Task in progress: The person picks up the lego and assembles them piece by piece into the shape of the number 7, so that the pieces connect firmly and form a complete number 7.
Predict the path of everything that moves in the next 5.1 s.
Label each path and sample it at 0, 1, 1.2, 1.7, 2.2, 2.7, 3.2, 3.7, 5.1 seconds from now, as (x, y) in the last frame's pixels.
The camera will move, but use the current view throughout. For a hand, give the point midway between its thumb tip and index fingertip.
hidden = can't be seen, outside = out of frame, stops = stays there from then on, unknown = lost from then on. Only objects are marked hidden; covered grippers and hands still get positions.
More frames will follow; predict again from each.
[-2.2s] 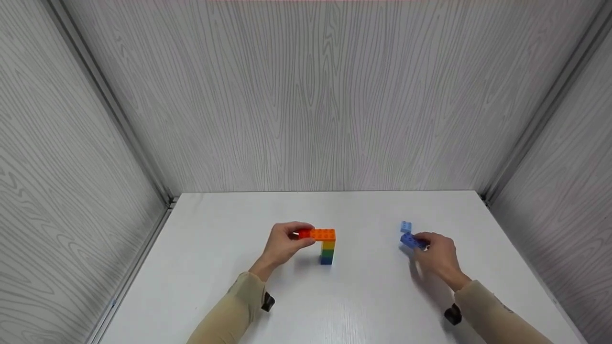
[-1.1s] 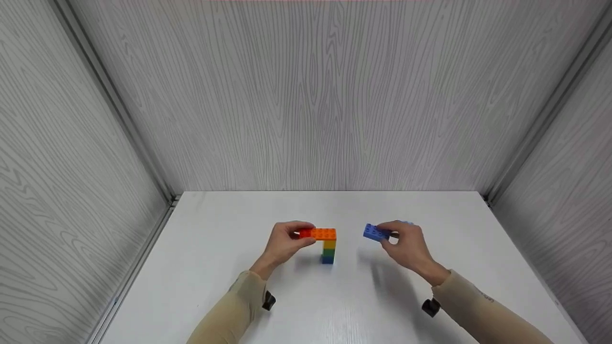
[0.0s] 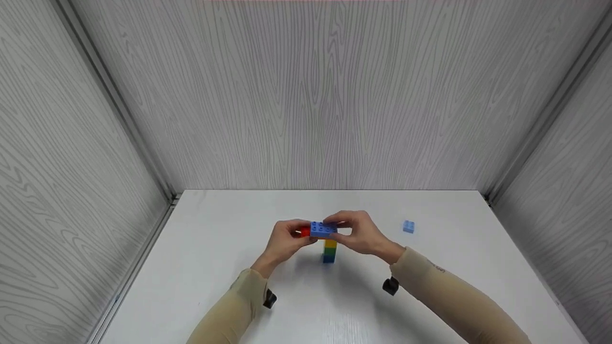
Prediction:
right hand: (320, 226) (318, 222) (320, 226) (320, 228) (321, 225) (319, 226) (320, 226) (333, 226) (404, 219)

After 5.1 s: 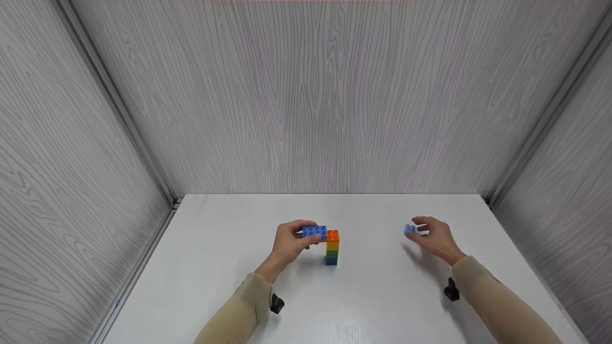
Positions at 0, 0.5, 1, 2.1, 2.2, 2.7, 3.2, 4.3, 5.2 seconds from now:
small light blue lego brick: (409, 229) (410, 230) (409, 230) (397, 223) (395, 223) (383, 220) (367, 222) (332, 232) (334, 230)
right hand: (405, 222) (407, 224) (406, 226) (396, 217) (393, 216) (381, 214) (365, 216) (329, 228) (330, 227)

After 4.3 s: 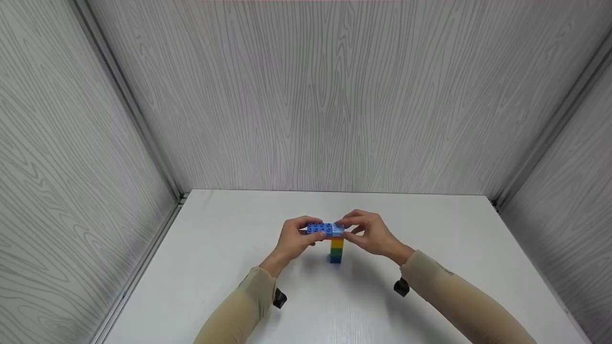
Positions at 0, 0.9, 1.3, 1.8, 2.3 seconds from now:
right hand: (334, 226) (335, 224) (339, 223) (342, 235) (343, 240)

